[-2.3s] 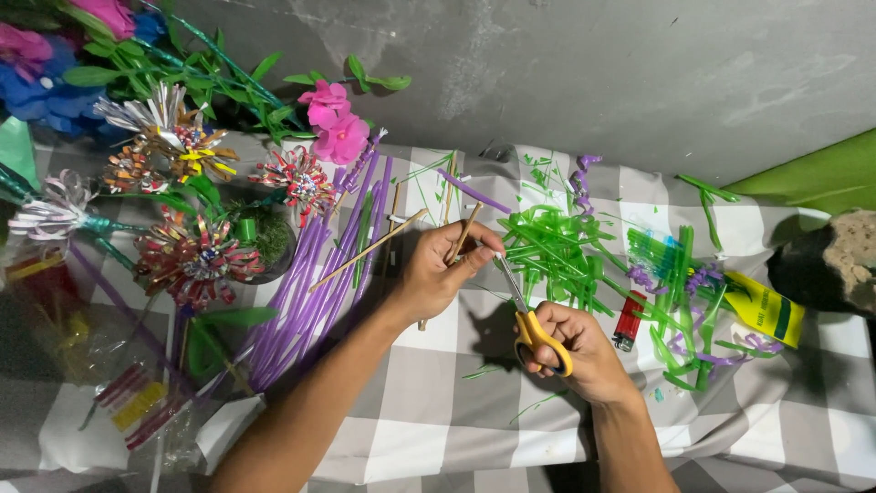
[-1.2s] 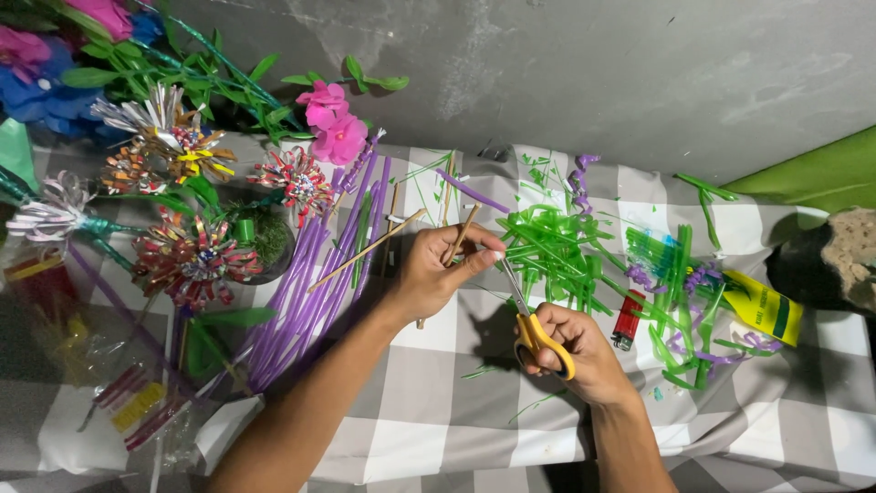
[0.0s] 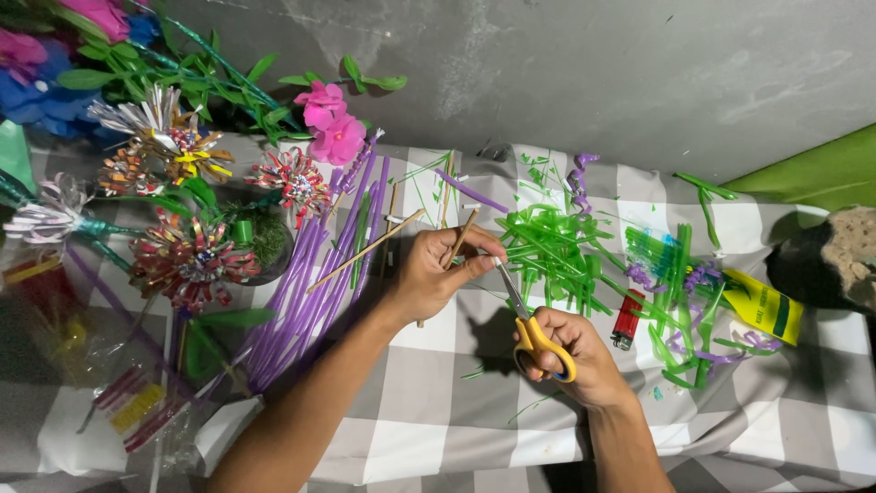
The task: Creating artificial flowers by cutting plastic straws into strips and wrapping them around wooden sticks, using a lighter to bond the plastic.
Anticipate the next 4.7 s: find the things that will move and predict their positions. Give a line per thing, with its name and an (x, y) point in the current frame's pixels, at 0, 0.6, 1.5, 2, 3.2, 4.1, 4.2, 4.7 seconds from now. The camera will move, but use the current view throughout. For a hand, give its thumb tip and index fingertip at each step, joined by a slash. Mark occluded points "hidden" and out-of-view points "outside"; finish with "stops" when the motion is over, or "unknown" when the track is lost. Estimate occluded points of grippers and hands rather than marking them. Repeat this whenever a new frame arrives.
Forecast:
yellow-handled scissors: (531, 329) (587, 303) (651, 287) stops
short wooden stick: (457, 244) (452, 239) (457, 240) (465, 244) (510, 258) stops
small white straw piece: (495, 260) (497, 254) hidden hidden (531, 251) stops
left hand: (497, 260)/(500, 256) (495, 255)/(496, 246) (502, 270)/(495, 252) (508, 281)/(487, 264) (499, 263)/(498, 285) stops
right hand: (538, 360)/(527, 347) (581, 325)/(597, 305) (509, 274)/(495, 259) (512, 291)/(507, 284) (539, 251)/(541, 246) stops

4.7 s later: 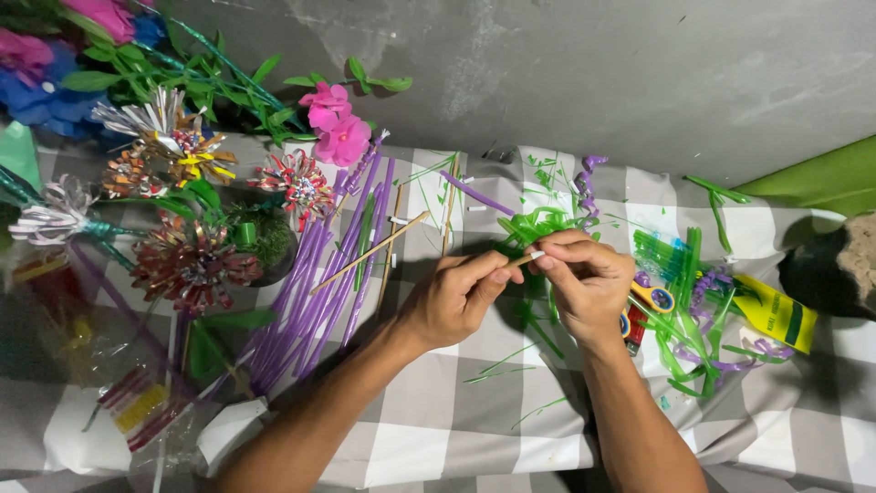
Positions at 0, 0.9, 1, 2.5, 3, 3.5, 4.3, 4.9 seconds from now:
short wooden stick: (516, 263) (518, 266) (519, 266) (532, 255) hidden hidden (528, 273) hidden
small white straw piece: (537, 255) (535, 259) (535, 259) (540, 252) (539, 260) (538, 267) (534, 275) (536, 277)
left hand: (505, 266)/(505, 294) (509, 269)/(509, 292) (508, 269)/(510, 292) (522, 258)/(532, 276) (527, 257)/(536, 269) (530, 264)/(537, 274) (526, 272)/(518, 281) (521, 275)/(534, 274)
right hand: (539, 257)/(544, 247) (536, 261)/(540, 257) (537, 261)/(540, 257) (537, 256)/(550, 254) (535, 262)/(547, 265) (534, 271)/(541, 273) (544, 273)/(536, 279) (561, 271)/(555, 273)

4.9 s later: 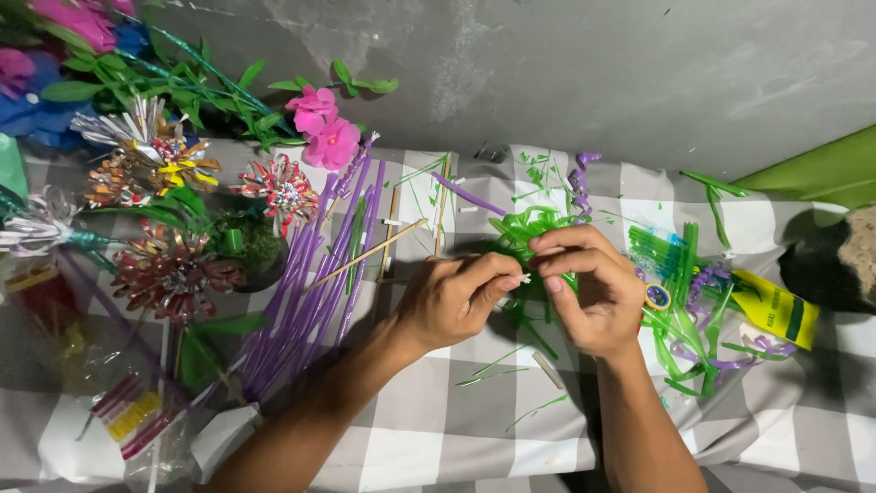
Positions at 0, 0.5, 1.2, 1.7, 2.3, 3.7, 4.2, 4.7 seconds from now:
small white straw piece: (526, 278) (521, 276) (509, 267) (507, 261) (505, 257) stops
red lighter: hidden (633, 326) (633, 326) (629, 330) (804, 349) (770, 357) (706, 343) (789, 320)
yellow plastic straw packet: (776, 308) (776, 308) (776, 308) (776, 308) (776, 308) (776, 308) (776, 308) (761, 290)
curled purple straw: (710, 278) (710, 278) (710, 278) (710, 278) (710, 278) (710, 278) (710, 278) (731, 240)
left hand: (511, 277)/(524, 275) (508, 275)/(519, 277) (500, 270)/(501, 269) (491, 267)/(494, 260) (488, 263)/(494, 255) stops
right hand: (550, 273)/(544, 274) (532, 281)/(526, 279) (666, 269)/(661, 272) (618, 341)/(642, 337) (815, 375)/(801, 356) (767, 348)/(784, 359) (694, 341)/(711, 340) (755, 306)/(759, 289)

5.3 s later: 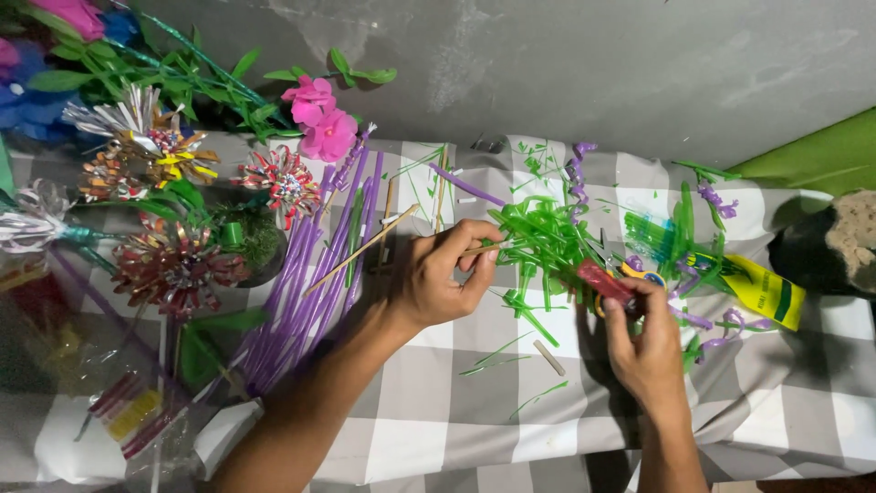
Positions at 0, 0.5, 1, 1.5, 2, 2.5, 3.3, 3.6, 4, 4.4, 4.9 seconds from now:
short wooden stick: (479, 249) (478, 249) (481, 249) (476, 248) (431, 238) (435, 243) (426, 243) (433, 249) stops
small white straw piece: (505, 244) (505, 245) (508, 246) (500, 242) (435, 224) (433, 225) (423, 231) (434, 239) stops
red lighter: (605, 285) (594, 319) (580, 359) (566, 361) (604, 366) (550, 260) (533, 237) (531, 253) stops
translucent glue stick: (549, 357) (549, 357) (549, 357) (553, 344) (563, 358) (507, 254) (520, 228) (531, 237) stops
left hand: (489, 248)/(495, 242) (488, 250)/(496, 242) (494, 254)/(497, 240) (489, 249)/(491, 243) (451, 245)/(455, 230) (493, 252)/(489, 232) (485, 224)/(485, 218) (498, 233)/(498, 226) (499, 233)/(499, 229) stops
right hand: (613, 305)/(624, 284) (598, 339)/(619, 317) (552, 370)/(564, 356) (554, 371)/(566, 351) (584, 381)/(586, 373) (499, 262)/(509, 250) (538, 240)/(508, 225) (541, 236)/(514, 273) (558, 235)/(514, 273) (547, 238)/(516, 276) (546, 241)/(514, 273)

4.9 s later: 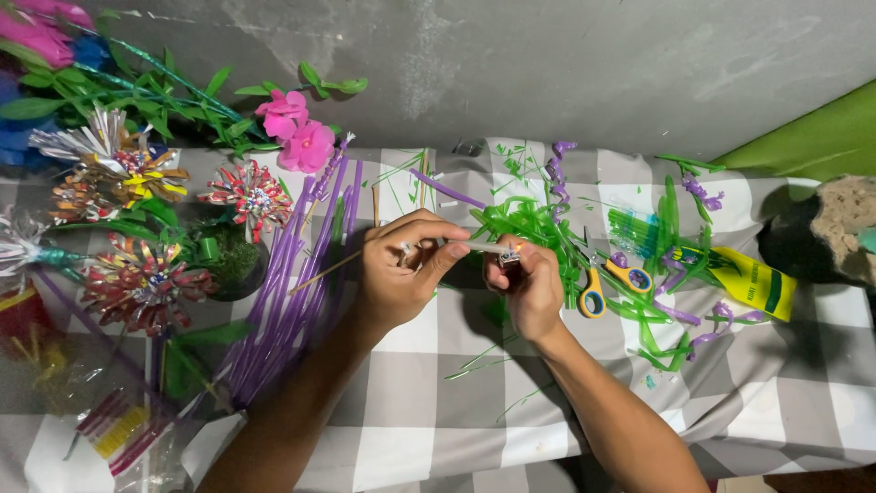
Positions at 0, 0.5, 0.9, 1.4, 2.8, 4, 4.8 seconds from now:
short wooden stick: (404, 257) (404, 256) (403, 256) (404, 256) (391, 247) (429, 255) (466, 244)
small white straw piece: (407, 248) (406, 247) (405, 247) (406, 246) (387, 235) (431, 244) (475, 234)
red lighter: (508, 259) (505, 263) (504, 264) (505, 262) (457, 294) (464, 286) (464, 286)
translucent glue stick: (483, 246) (484, 250) (483, 250) (484, 250) (469, 238) (529, 248) (488, 253)
left hand: (464, 240)/(466, 238) (466, 239)/(466, 240) (466, 240)/(466, 239) (465, 242)/(466, 239) (447, 228)/(452, 230) (447, 256)/(463, 238) (452, 243)/(459, 248)
right hand: (520, 243)/(492, 276) (516, 247)/(488, 278) (515, 247)/(487, 278) (516, 248)/(488, 279) (457, 305)/(455, 293) (517, 252)/(519, 237) (482, 261)/(493, 253)

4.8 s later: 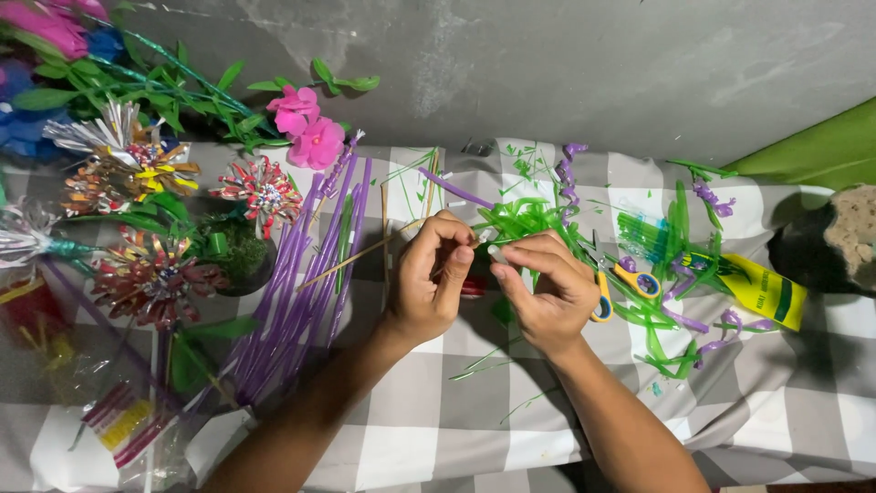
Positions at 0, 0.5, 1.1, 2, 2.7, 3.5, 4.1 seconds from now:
left hand: (463, 244)/(468, 249) (466, 246)/(472, 251) (467, 245)/(476, 256) (484, 258)/(481, 266) (480, 249)/(480, 272) (472, 247)/(487, 275) (479, 255)/(477, 257)
right hand: (492, 263)/(503, 255) (492, 260)/(503, 255) (495, 261)/(503, 254) (504, 263)/(508, 257) (512, 262)/(510, 257) (518, 259)/(512, 257) (519, 257)/(510, 257)

